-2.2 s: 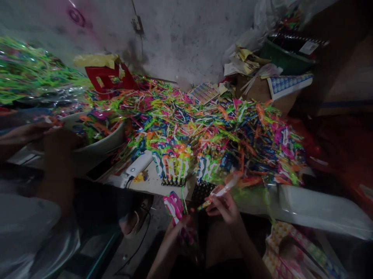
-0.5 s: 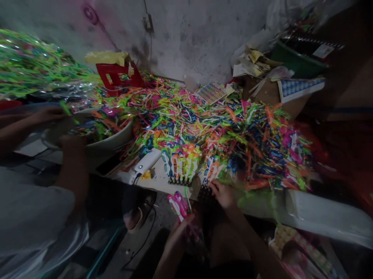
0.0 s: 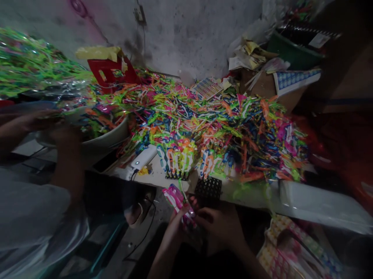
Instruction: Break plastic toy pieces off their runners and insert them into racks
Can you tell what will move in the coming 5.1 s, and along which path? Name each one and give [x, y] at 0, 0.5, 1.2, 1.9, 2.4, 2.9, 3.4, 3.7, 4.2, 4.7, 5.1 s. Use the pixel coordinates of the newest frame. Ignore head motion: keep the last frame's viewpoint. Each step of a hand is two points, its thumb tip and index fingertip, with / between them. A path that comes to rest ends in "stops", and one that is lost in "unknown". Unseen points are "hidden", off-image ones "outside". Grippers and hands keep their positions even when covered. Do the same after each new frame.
bunch of mostly pink toy pieces: [178, 202] [177, 205] [173, 204] [176, 200] [186, 197] [180, 201] [173, 201] stops
green and white toy piece: [184, 192] [225, 188] [218, 168] [215, 166] stops
pink and white toy piece: hidden hidden hidden hidden hidden [216, 178] [207, 181] [207, 171] [204, 166] stops
left hand: [189, 205]/[187, 195] [187, 205]/[187, 195] [182, 203]/[179, 194] [185, 200]/[184, 191] [196, 200]/[195, 199] [189, 198]/[188, 193] [184, 202]/[183, 194] [183, 199]/[184, 195] [183, 198]/[183, 193] [187, 200]/[184, 192] [184, 202]/[183, 195]
right hand: [195, 218]/[193, 218] [209, 202]/[210, 199] [210, 179]/[212, 182] [211, 178]/[216, 180] [198, 223]/[199, 220] [208, 185]/[207, 185] [202, 185]/[201, 184] [201, 182]/[201, 186] [200, 179]/[200, 187] [191, 215]/[193, 220] [208, 190]/[206, 188]

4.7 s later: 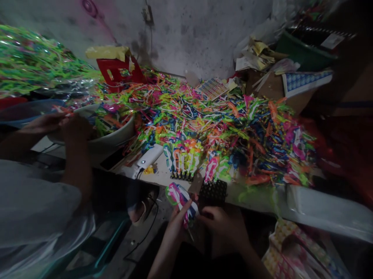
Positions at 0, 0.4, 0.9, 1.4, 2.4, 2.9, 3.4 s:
blue and white toy piece: hidden [228, 196] [220, 178] [217, 176] [213, 170] stops
blue and white toy piece: hidden hidden hidden hidden [182, 192] [219, 183] [225, 180]
right hand: [198, 216]/[199, 222] [214, 191]/[212, 189] [210, 183]/[212, 189] [209, 184]/[211, 186] [209, 190]/[210, 192] [214, 201]/[212, 199] [217, 187]/[216, 188]

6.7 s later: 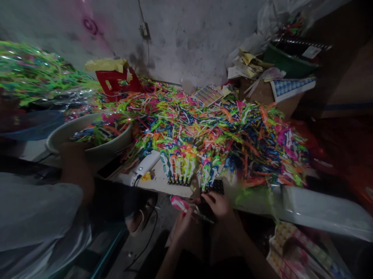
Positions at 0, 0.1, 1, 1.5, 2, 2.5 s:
bunch of mostly pink toy pieces: [182, 205] [183, 205] [182, 192] [183, 195] [205, 199] [224, 182]
green and white toy piece: [201, 215] [198, 211] [218, 183] [210, 177] stops
left hand: [195, 204]/[196, 203] [195, 204]/[196, 203] [194, 198]/[192, 199] [198, 200]/[195, 199] [208, 208]/[205, 205] [202, 213]/[204, 197]
right hand: [203, 196]/[204, 201] [200, 209]/[200, 214] [211, 193]/[211, 194] [207, 188]/[209, 191] [209, 217]/[204, 216] [216, 192]/[215, 191]

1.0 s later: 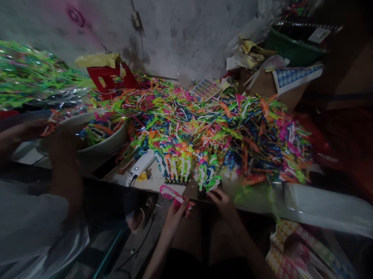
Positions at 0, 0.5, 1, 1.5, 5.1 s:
bunch of mostly pink toy pieces: [174, 195] [175, 198] [198, 200] [219, 182] [216, 183]
green and white toy piece: [214, 184] [207, 176] [208, 176] [208, 176] hidden
left hand: [189, 199]/[188, 200] [194, 201]/[192, 200] [205, 209]/[202, 205] [200, 213]/[201, 197] [194, 210]/[198, 209]
right hand: [208, 193]/[208, 193] [204, 187]/[206, 190] [206, 218]/[201, 218] [214, 191]/[212, 190] [234, 182]/[231, 182]

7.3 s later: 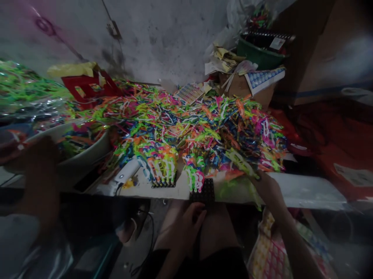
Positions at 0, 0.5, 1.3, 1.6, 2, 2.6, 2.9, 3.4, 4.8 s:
lime and white toy pieces: [241, 164] [204, 201] [234, 201] [216, 191] [212, 192] [203, 192] [200, 189] [204, 185] [213, 199]
blue and white toy piece: hidden [185, 184] [173, 190] [185, 186] [188, 181] [184, 183] [184, 183] [185, 181] [182, 181]
left hand: [203, 212]/[203, 207] [202, 215]/[203, 205] [186, 199]/[186, 200] [190, 197]/[189, 198] [192, 195]/[191, 197] [191, 195]/[189, 196] [191, 195]/[189, 195] [191, 194]/[187, 194] [199, 216]/[203, 214]
right hand: [250, 177]/[252, 173] [207, 218]/[206, 213] [215, 212]/[214, 208] [210, 210]/[210, 204] [206, 203]/[206, 198] [200, 200]/[200, 196] [198, 199]/[199, 196] [196, 195]/[199, 193] [203, 210]/[203, 210]

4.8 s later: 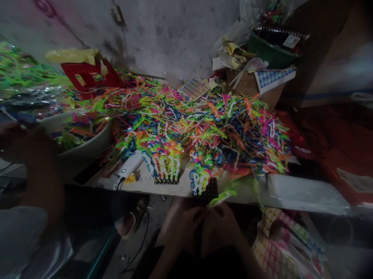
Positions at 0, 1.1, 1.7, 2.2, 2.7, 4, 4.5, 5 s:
black peg rack: [205, 191] [205, 191] [202, 189] [194, 188] stops
lime and white toy pieces: [222, 198] [205, 180] [195, 184] stops
bunch of orange and blue toy pieces: hidden hidden [234, 170] [231, 158] [230, 155] [225, 152] [234, 162] [243, 179]
left hand: [203, 214]/[207, 212] [193, 206]/[194, 201] [195, 198]/[191, 193] [186, 199]/[181, 192] [183, 200]/[178, 196] [184, 201]/[179, 197] [184, 200]/[180, 195] [183, 204]/[174, 193]
right hand: [208, 208]/[208, 208] [202, 193]/[205, 193] [224, 177]/[221, 168] [235, 165]/[234, 163] [227, 161]/[227, 161] [217, 159]/[228, 151] [230, 174]/[235, 166] [242, 194]/[246, 183]

